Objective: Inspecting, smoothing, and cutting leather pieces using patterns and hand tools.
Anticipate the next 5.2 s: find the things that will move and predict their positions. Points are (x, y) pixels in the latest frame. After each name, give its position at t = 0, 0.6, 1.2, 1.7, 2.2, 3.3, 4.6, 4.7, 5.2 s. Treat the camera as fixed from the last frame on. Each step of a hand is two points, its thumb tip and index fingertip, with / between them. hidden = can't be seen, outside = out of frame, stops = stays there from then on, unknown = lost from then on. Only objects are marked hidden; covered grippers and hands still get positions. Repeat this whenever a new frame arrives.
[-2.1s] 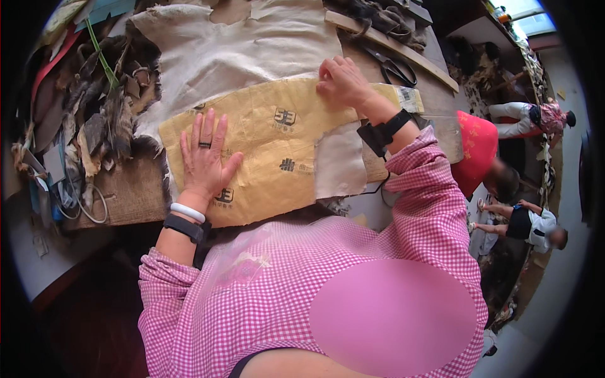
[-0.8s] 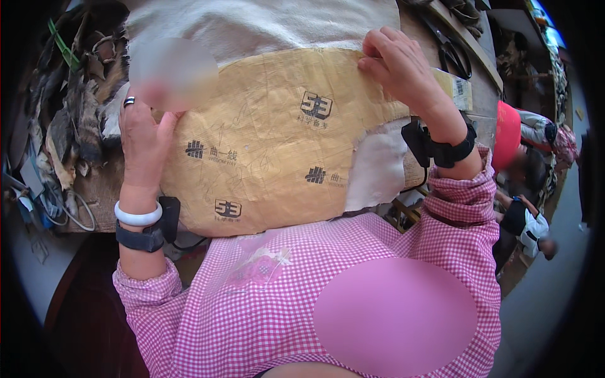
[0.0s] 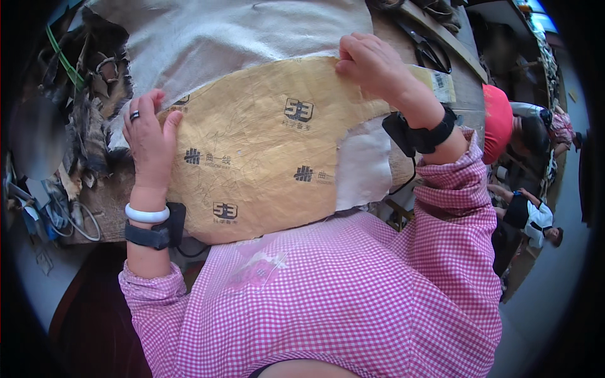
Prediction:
yellow paper pattern: (269, 142) (269, 138) (267, 137) (263, 138) (263, 138) (263, 138) (263, 138) (263, 138) (266, 103)
flat grey stone: (65, 150) (65, 150) (65, 150) (65, 150) (77, 130) (213, 137) (218, 142) stops
left hand: (172, 114)/(164, 99) (213, 147)/(199, 112) (243, 156)/(218, 112) (164, 128)/(151, 108) (89, 136)/(70, 109) (232, 139)/(214, 91) (283, 219)/(301, 177) (277, 210)/(297, 175) (214, 149)/(215, 149)
right hand: (340, 65)/(348, 58) (311, 62)/(306, 49) (268, 129)/(232, 98) (276, 128)/(241, 94) (279, 124)/(239, 97) (265, 135)/(234, 92) (389, 149)/(393, 125) (386, 157)/(392, 130) (393, 158)/(391, 133)

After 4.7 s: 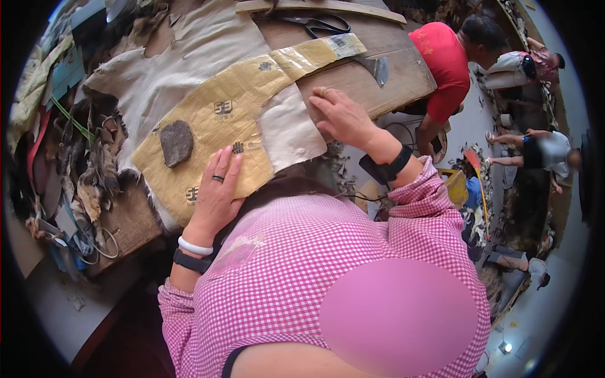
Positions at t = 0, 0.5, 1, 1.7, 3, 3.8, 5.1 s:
yellow paper pattern: (216, 132) (210, 116) (215, 139) (217, 140) (226, 138) (204, 125) (189, 128)
large cream fur-backed hide: (178, 71) (178, 71) (178, 71) (180, 81) (175, 71) (159, 73) (155, 84)
flat grey stone: (176, 143) (176, 143) (176, 143) (176, 143) (184, 141) (165, 122) (165, 122)
left hand: (242, 195)/(240, 156) (175, 149)/(179, 152) (246, 203)/(221, 169) (216, 214)/(204, 208) (175, 129)/(156, 114) (161, 168)/(142, 151) (178, 227)/(161, 230)
right hand: (322, 124)/(314, 99) (331, 122)/(315, 101) (332, 123)/(316, 101) (289, 170)/(259, 155) (202, 101)/(183, 87) (220, 119)/(194, 103) (201, 170)/(202, 165)

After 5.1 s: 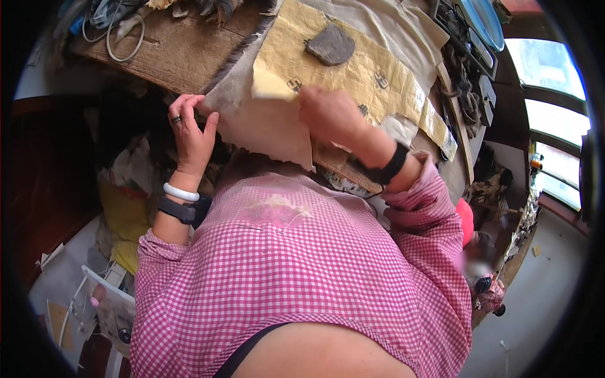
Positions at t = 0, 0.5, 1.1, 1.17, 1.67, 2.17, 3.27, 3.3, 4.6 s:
yellow paper pattern: (342, 77) (362, 65) (347, 83) stops
large cream fur-backed hide: (378, 28) (392, 39) (389, 34) (388, 32) (379, 29) (377, 22) stops
left hand: (217, 113)/(201, 97) (215, 113)/(201, 95) (283, 151)/(299, 136) (284, 150)/(300, 134) (298, 168)/(300, 156) (210, 115)/(184, 108) (183, 133)/(178, 126) (185, 128)/(181, 122) (271, 125)/(274, 86)
right hand: (306, 109)/(309, 106) (327, 92)/(324, 93) (288, 110)/(250, 101) (287, 109)/(249, 102) (275, 117)/(247, 100) (274, 117)/(246, 101) (277, 119)/(249, 103) (278, 119)/(250, 103) (432, 173)/(437, 170)

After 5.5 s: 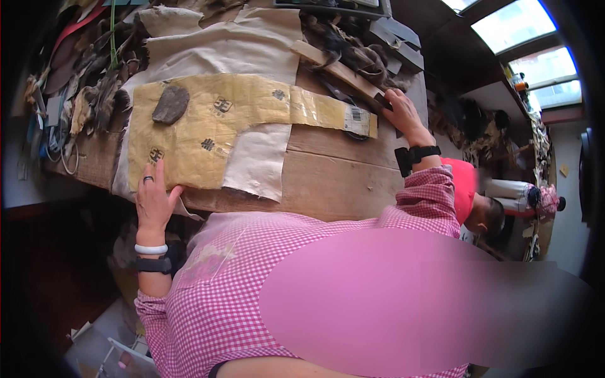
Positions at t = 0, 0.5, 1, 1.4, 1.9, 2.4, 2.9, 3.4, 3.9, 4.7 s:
long wooden slat: (357, 82) (289, 93) (261, 132) (277, 140) (280, 143) (252, 139) (210, 139) (196, 149) (247, 132) (250, 133)
dark curved-blade leather knife: (389, 107) (352, 123) (330, 139) (325, 131) (322, 121) (322, 136) (233, 111) (211, 115) (290, 105) (214, 82)
narrow brown fur strip: (330, 59) (276, 50) (254, 77) (287, 64) (304, 80) (304, 80) (304, 80) hidden hidden hidden
left hand: (179, 191)/(158, 160) (174, 189)/(161, 163) (171, 189)/(160, 166) (171, 188)/(160, 166) (170, 188)/(159, 167) (176, 189)/(160, 169) stops
right hand: (384, 110)/(386, 98) (345, 129)/(345, 115) (323, 146)/(323, 136) (317, 142)/(318, 132) (315, 129)/(315, 121) (316, 148)/(316, 136) (236, 124)/(234, 108) (211, 121)/(206, 113) (281, 113)/(282, 117) (213, 91)/(210, 87)

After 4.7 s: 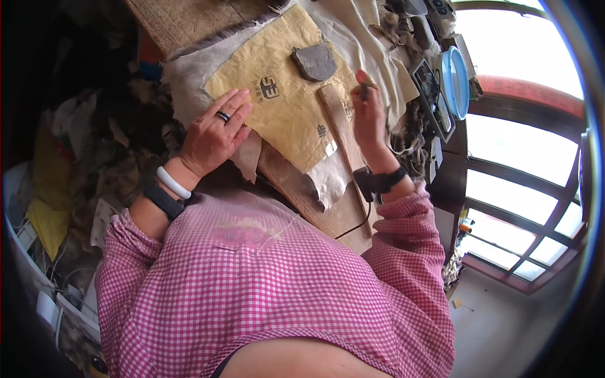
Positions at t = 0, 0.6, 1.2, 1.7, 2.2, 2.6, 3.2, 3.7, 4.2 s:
yellow paper pattern: (301, 102) (298, 101) (309, 100) (321, 97) (299, 97) stops
large cream fur-backed hide: (364, 52) (364, 52) (364, 52) (364, 52) (364, 52) (356, 52) (366, 64) stops
long wooden slat: (352, 151) (350, 155) (358, 142) (376, 153) (344, 153) (338, 144) stops
dark curved-blade leather knife: (364, 93) (347, 101) (360, 151) (378, 174) (348, 161) (408, 110) (269, 98) (264, 109) (275, 116)
left hand: (243, 126)/(250, 102) (245, 116)/(251, 99) (278, 106)/(287, 103) (283, 97)/(284, 90) (256, 159)/(264, 134) (249, 171)/(257, 142) (243, 159)/(252, 145) (245, 151)/(251, 143) (236, 146)/(237, 146)
right hand: (355, 95)/(357, 90) (337, 109)/(340, 107) (354, 157)/(364, 146) (371, 173)/(383, 150) (343, 168)/(345, 142) (412, 96)/(402, 91) (255, 109)/(243, 107) (251, 122)/(238, 117) (260, 129)/(245, 127)

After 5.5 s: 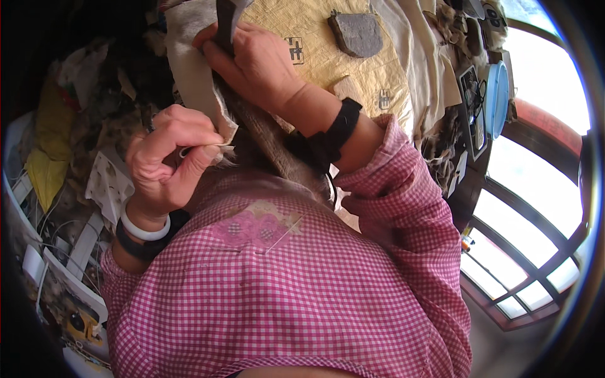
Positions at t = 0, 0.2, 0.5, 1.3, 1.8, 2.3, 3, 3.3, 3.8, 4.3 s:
dark curved-blade leather knife: (225, 28) (212, 22) (273, 9) (273, 41) (238, 59) (213, 79) (265, 27) (286, 13) outside outside
grey fur offcut with cream backing: (197, 85) (176, 81) (171, 78) (191, 62) (175, 66) (177, 50) (186, 34) (185, 15) outside outside
left hand: (214, 143)/(212, 139) (160, 136)/(159, 131) (110, 68)/(98, 47) (179, 91)/(184, 80) (141, 69)/(154, 63) (151, 53)/(162, 51) (144, 36)/(154, 36) (140, 12)/(147, 16) outside unknown
right hand: (205, 55)/(206, 46) (196, 40)/(202, 38) outside (247, 39)/(242, 46) (198, 80)/(227, 35) (190, 96)/(210, 44) (228, 37)/(260, 6) (248, 17)/outside (270, 1)/outside outside

